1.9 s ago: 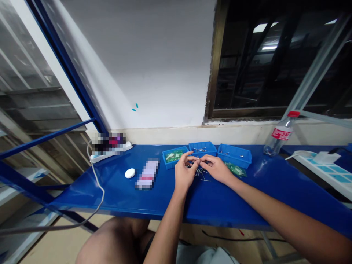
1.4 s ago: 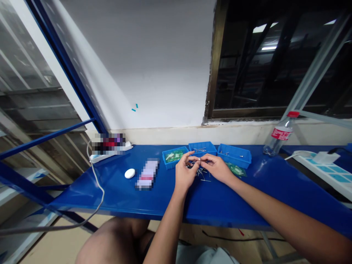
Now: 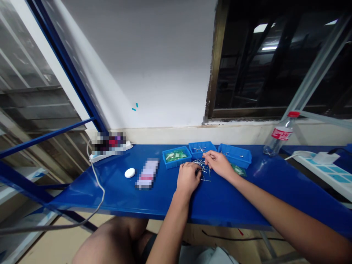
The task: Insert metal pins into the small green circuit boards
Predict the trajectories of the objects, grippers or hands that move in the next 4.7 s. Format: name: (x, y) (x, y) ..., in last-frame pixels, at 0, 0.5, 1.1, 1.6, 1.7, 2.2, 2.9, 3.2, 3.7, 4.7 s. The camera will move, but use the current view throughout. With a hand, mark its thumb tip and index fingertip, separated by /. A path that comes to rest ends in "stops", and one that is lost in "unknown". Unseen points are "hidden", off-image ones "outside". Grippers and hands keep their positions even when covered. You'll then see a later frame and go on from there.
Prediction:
metal pin: hidden hidden hidden (198, 161) (198, 161) (200, 160) (199, 161) (197, 160) (199, 161) (203, 152)
left hand: (200, 172)/(203, 171) (199, 172)/(203, 171) (198, 167)/(202, 167) (197, 162)/(199, 162) (197, 162)/(200, 161) (201, 162)/(200, 156) (200, 162)/(197, 154) (198, 163)/(194, 151) (199, 163)/(197, 153) (193, 158)/(191, 152)
right hand: (203, 154)/(203, 159) (201, 160)/(200, 162) (202, 160)/(200, 161) (202, 165)/(199, 163) (202, 166)/(200, 163) (203, 162)/(201, 160) (203, 162)/(200, 161) (201, 164)/(198, 162) (203, 160)/(203, 164) (203, 152)/(203, 159)

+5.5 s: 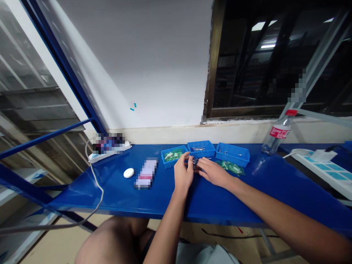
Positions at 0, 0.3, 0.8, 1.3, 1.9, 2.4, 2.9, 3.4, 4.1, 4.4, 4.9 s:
metal pin: hidden (197, 160) (198, 158) (199, 159) (197, 160) (197, 160) (198, 161) (198, 159) (206, 152) hidden hidden
left hand: (192, 157)/(191, 152) (194, 160)/(193, 153) (198, 160)/(199, 157) (198, 162)/(200, 157) (198, 161)/(198, 159) (196, 164)/(196, 154) (198, 163)/(199, 161) (196, 163)/(197, 158) (197, 163)/(200, 158) (204, 169)/(203, 163) (192, 167)/(200, 162)
right hand: (198, 171)/(197, 172) (199, 164)/(198, 165) (201, 160)/(197, 160) (201, 163)/(199, 159) (202, 163)/(197, 163) (199, 164)/(198, 160) (201, 163)/(198, 162) (199, 162)/(200, 158) (208, 158)/(204, 152) (222, 150)/(220, 149) (216, 169)/(211, 161)

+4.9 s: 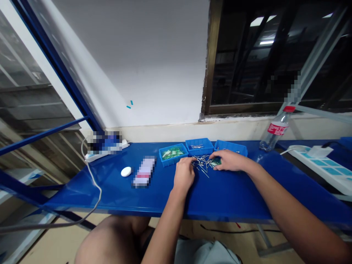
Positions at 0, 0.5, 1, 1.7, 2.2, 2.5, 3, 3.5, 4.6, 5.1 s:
small green circuit board: (216, 162) (215, 160) (213, 160) (215, 157) (198, 157) (197, 158) (200, 159) (197, 156) (192, 156) (197, 156)
left hand: (190, 164)/(198, 160) (192, 163)/(198, 160) (193, 164)/(199, 161) (194, 165)/(199, 162) (202, 162)/(198, 152) (199, 162)/(195, 153) (201, 165)/(203, 157) (197, 160)/(196, 153) (195, 159)/(194, 156) (197, 160)/(193, 152)
right hand: (214, 166)/(209, 159) (212, 164)/(210, 159) (208, 158)/(207, 157) (216, 160)/(210, 156) (203, 157)/(201, 154) (200, 160)/(198, 155) (202, 155)/(202, 150) (200, 159)/(197, 155) (201, 155)/(200, 152) (200, 156)/(202, 155)

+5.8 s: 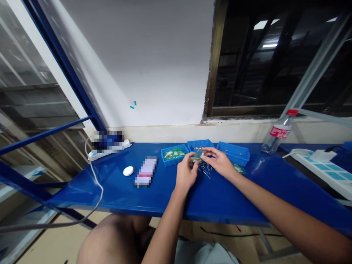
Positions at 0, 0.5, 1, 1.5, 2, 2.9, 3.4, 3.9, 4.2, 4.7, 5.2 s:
small green circuit board: (197, 156) (199, 157) (195, 157) (195, 157) (179, 150) (177, 152) stops
left hand: (198, 162)/(198, 154) (201, 161)/(198, 157) (197, 159)/(197, 154) (198, 160)/(197, 153) (181, 156)/(184, 154) (188, 158)/(187, 153) (195, 163)/(200, 158) (196, 162)/(199, 158) (195, 161)/(198, 158) (198, 161)/(200, 162) (196, 162)/(198, 160)
right hand: (202, 157)/(202, 151) (202, 159)/(203, 156) (201, 160)/(201, 154) (202, 158)/(202, 153) (200, 161)/(199, 159) (193, 172)/(190, 172) (198, 167)/(195, 168) (200, 159)/(200, 157) (199, 160)/(199, 158) (201, 161)/(199, 158) (198, 161)/(198, 159)

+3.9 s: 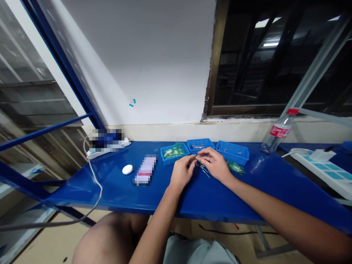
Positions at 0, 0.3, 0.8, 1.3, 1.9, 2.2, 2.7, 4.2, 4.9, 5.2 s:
left hand: (196, 161)/(199, 157) (194, 159)/(197, 157) (197, 160)/(200, 161) (195, 161)/(198, 159) (196, 160)/(197, 156) (195, 161)/(197, 158) (194, 161)/(196, 156) (197, 168)/(199, 165) (191, 166)/(196, 166) (192, 164)/(197, 161)
right hand: (199, 158)/(199, 156) (198, 159)/(198, 157) (200, 159)/(198, 157) (198, 160)/(197, 158) (199, 160)/(197, 156) (198, 161)/(196, 161) (197, 160)/(198, 157) (220, 148)/(220, 148) (199, 162)/(198, 164) (198, 162)/(196, 161)

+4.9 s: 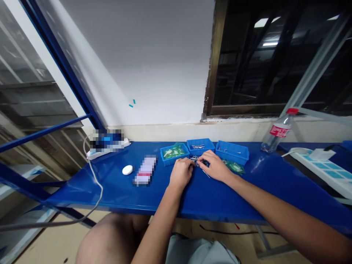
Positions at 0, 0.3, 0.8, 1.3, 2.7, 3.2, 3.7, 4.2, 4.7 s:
metal pin: hidden (196, 160) (196, 158) (195, 158) (196, 159) (196, 158) (197, 158) (205, 151) hidden
left hand: (191, 166)/(196, 166) (192, 164)/(197, 161) (194, 164)/(197, 165) (196, 162)/(198, 157) (196, 162)/(198, 161) (194, 161)/(197, 159) (194, 161)/(195, 159) (198, 165)/(201, 160) (194, 168)/(199, 168)
right hand: (199, 162)/(198, 164) (198, 162)/(196, 161) (198, 161)/(197, 158) (200, 162)/(196, 160) (198, 162)/(197, 161) (198, 161)/(198, 155) (199, 161)/(201, 143) (207, 154)/(203, 150) (217, 149)/(217, 148)

